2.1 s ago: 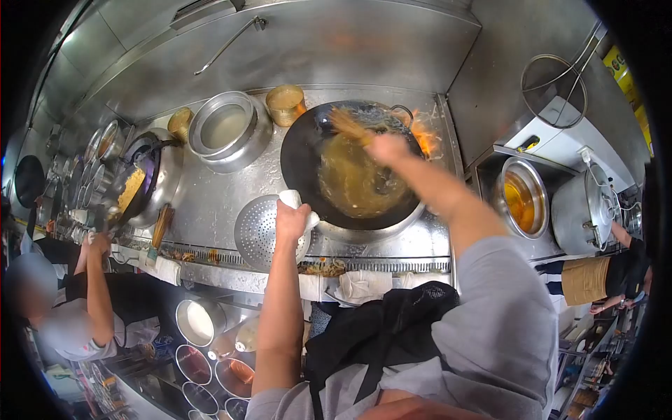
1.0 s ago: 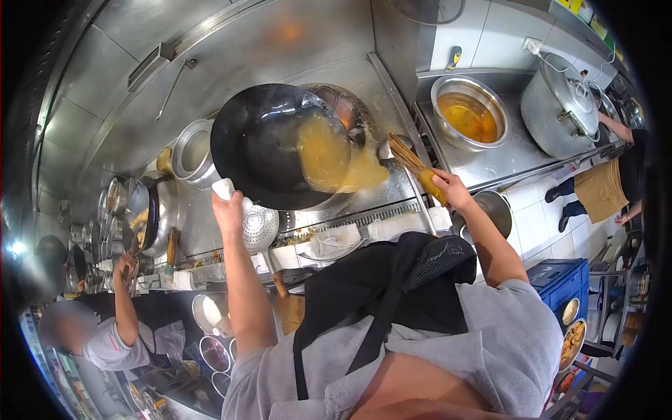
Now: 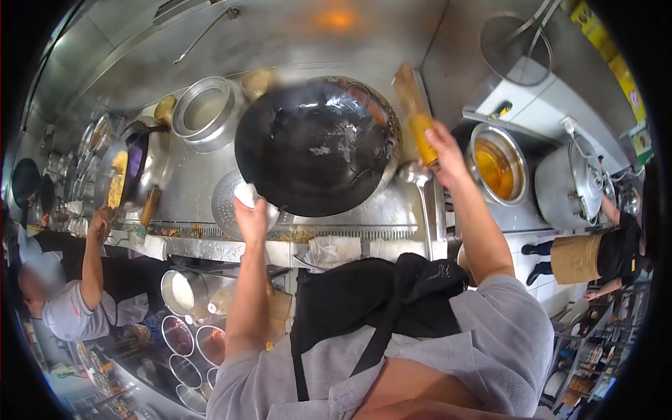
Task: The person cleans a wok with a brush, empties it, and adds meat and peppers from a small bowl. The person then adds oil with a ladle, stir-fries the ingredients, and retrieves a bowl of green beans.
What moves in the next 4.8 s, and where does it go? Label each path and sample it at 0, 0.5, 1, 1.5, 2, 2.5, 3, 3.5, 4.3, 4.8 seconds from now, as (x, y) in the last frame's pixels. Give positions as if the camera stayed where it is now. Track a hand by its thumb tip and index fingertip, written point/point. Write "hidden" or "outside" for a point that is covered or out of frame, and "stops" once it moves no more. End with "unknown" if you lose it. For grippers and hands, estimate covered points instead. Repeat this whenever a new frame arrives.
black wok: (312, 148) (324, 132) stops
bamboo wok brush: (417, 118) (359, 83) (387, 98) (303, 158) (430, 114) (411, 231) stops
small folded white cloth: (248, 196) (316, 194) (317, 193) (307, 205) (285, 245) (280, 250) stops
left hand: (261, 199)/(248, 189) (315, 190)/(307, 189) (314, 190)/(308, 188) (301, 200)/(302, 198) (288, 248)/(277, 237) (284, 241)/(272, 227) (398, 380)/(410, 380) outside outside/(220, 419) (297, 332)/(300, 322)
right hand: (427, 129)/(424, 122) (344, 86)/(350, 85) (382, 110)/(392, 102) (297, 158)/(301, 151) (433, 121)/(440, 115) (415, 243)/(419, 232) (436, 251)/(451, 232) (440, 309)/(458, 291) (412, 291)/(408, 276) (362, 296)/(357, 292)

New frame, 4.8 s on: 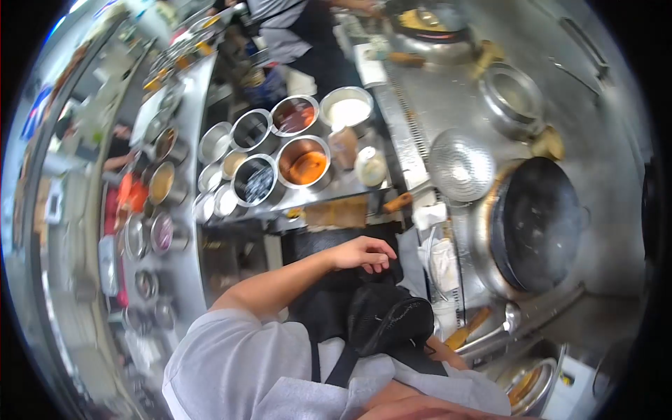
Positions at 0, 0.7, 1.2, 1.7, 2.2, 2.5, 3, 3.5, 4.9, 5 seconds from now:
long steel ladle: (485, 337) hidden hidden hidden (494, 334) (482, 326) (500, 368) (492, 406) (516, 321) (514, 324)
small steel bowl: (147, 283) (147, 283) (147, 283) (141, 283) (217, 221) (326, 236) (474, 238) (486, 203) (549, 216) (553, 208)
meat and pepper pieces: hidden (144, 286) (144, 286) (139, 287) (211, 227) (327, 252) (481, 251) (491, 213) (537, 236) (538, 239)
left hand: (386, 260)/(393, 259) (361, 293)/(368, 290) (151, 305)/(155, 303) (140, 295)/(142, 296) (192, 243)/(193, 242) (292, 252)/(289, 249) (457, 240)/(452, 234) (472, 193)/(467, 188) (536, 217)/(540, 214) (541, 210)/(545, 207)
right hand: (401, 306)/(401, 298) (408, 311)/(404, 308) (373, 295)/(375, 292) (366, 304)/(372, 301) (422, 355)/(431, 355) (428, 354)/(439, 357) (451, 391)/(458, 391) (476, 412)/outside (479, 368)/(505, 360) (470, 372)/(498, 366)

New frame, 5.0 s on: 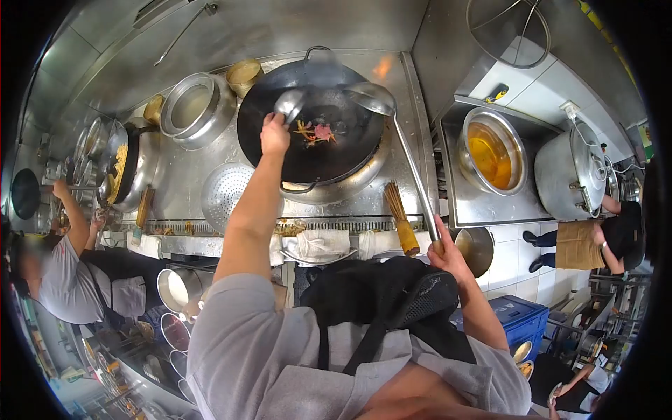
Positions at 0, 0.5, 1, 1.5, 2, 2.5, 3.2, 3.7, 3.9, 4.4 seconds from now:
long steel ladle: (411, 163) (360, 162) (336, 163) (345, 161) (342, 186) (371, 177) (373, 144) (357, 153) (365, 135) (354, 168)
small steel bowl: (289, 106) (249, 148) (226, 208) (226, 200) (218, 134) (273, 117) (233, 221) (234, 212) (233, 215) (226, 219)
meat and pepper pieces: (316, 133) (313, 136) (305, 137) (308, 134) (292, 143) (298, 143) (305, 136) (303, 136) (313, 127) (299, 147)
left hand: (285, 126)/(283, 119) (255, 172)/(249, 179) (233, 228)/(231, 230) (233, 219)/(229, 223) (225, 159)/(219, 163) (267, 137)/(267, 131) (239, 246)/(234, 246) (237, 235)/(234, 238) (238, 236)/(234, 238) (231, 242)/(227, 241)
right hand: (432, 251)/(438, 216) (389, 223)/(387, 187) (352, 218)/(359, 184) (346, 218)/(358, 183) (375, 247)/(367, 213) (418, 243)/(408, 210) (395, 193)/(390, 161) (395, 206)/(384, 170) (382, 190)/(380, 157) (394, 225)/(387, 189)

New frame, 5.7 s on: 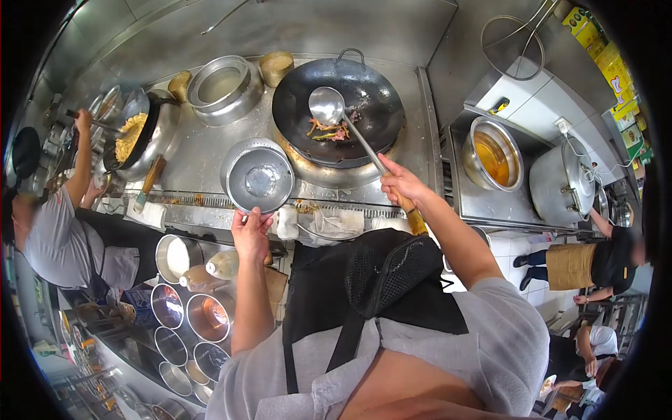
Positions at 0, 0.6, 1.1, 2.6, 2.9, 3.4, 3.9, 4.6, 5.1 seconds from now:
long steel ladle: (363, 144) (369, 155) (372, 157) (355, 138) (371, 126) (394, 149) (406, 124) (395, 141) (404, 158)
small steel bowl: (259, 181) (262, 176) (286, 180) (310, 195) (300, 192) (286, 185) (301, 171) (281, 184) (283, 186)
meat and pepper pieces: (331, 130) (316, 125) (323, 127) (325, 125) (330, 123) (336, 132) (343, 117) hidden hidden
left hand: (256, 208)/(252, 208) (258, 201)/(256, 199) (278, 205)/(277, 202) (296, 215)/(296, 210) (287, 215)/(288, 210) (278, 210)/(277, 204) (291, 201)/(289, 196) (273, 207)/(271, 203) (276, 209)/(275, 205)
right hand: (382, 180)/(381, 154) (388, 207)/(389, 179) (383, 200)/(386, 171) (364, 181)/(369, 155) (368, 173)/(378, 147) (439, 210)/(426, 179) (424, 173)/(419, 143) (405, 177)/(400, 145) (453, 193)/(436, 170)

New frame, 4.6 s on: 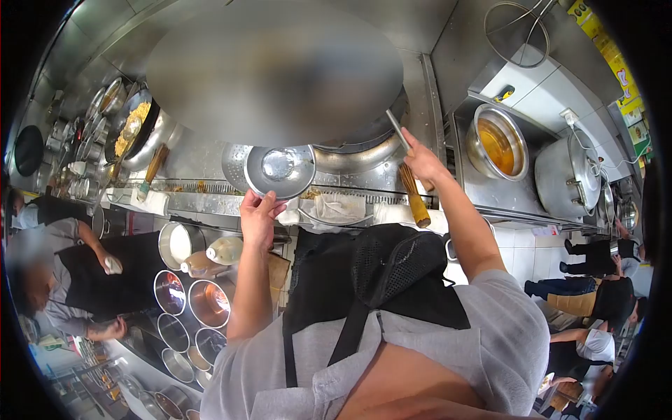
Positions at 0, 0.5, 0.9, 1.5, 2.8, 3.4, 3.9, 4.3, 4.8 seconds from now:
long steel ladle: (396, 126) (406, 144) (402, 118) (260, 301) (272, 280) (431, 147) (391, 139) (378, 120) (383, 124)
small steel bowl: (279, 168) (282, 170) (307, 175) (260, 335) (217, 282) (322, 91) (282, 104) (281, 128) (300, 171)
meat and pepper pieces: hidden hidden (344, 114) (344, 114) (344, 114) (344, 114) (335, 103) (330, 102) (339, 107)
left hand: (271, 191)/(270, 187) (275, 193)/(273, 189) (303, 200)/(298, 203) (273, 345)/(274, 348) (213, 297)/(215, 301) (319, 110)/(314, 104) (277, 132)/(270, 135) (273, 153)/(266, 161) (288, 194)/(287, 199)
right hand: (406, 162)/(401, 130) (455, 180)/(438, 156) (431, 171)/(426, 144) (300, 301)/(269, 287) (362, 323)/(331, 279) (465, 222)/(463, 190) (439, 197)/(421, 169) (387, 160)/(393, 137) (397, 165)/(397, 138)

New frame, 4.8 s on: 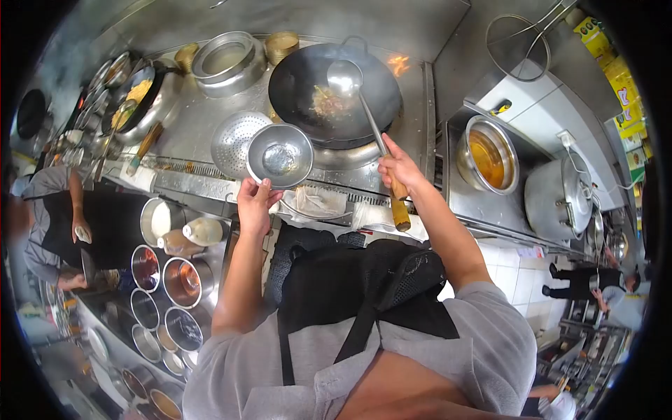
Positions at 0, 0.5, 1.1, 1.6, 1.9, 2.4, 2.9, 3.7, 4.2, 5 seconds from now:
long steel ladle: (371, 121) (370, 131) (381, 125) (378, 124) (366, 125) (389, 106) (370, 139) (400, 115) (374, 127) (370, 133)
small steel bowl: (280, 156) (208, 263) outside hidden hidden hidden hidden hidden hidden hidden
left hand: (266, 178)/(265, 184) (203, 296)/(208, 298) outside (261, 221)/(263, 216) (326, 139)/(326, 137) (328, 160)/(334, 141) (330, 166)/(330, 138) (330, 164)/(330, 139) (331, 165)/(331, 141) (357, 298)/(369, 293)
right hand: (379, 162)/(383, 137) (391, 164)/(387, 143) (390, 158)/(392, 132) (390, 162)/(393, 141) (373, 166)/(380, 142) (378, 149)/(396, 123) (401, 196)/(395, 160) (404, 169)/(408, 139) (378, 163)/(385, 139) (380, 167)/(382, 143)

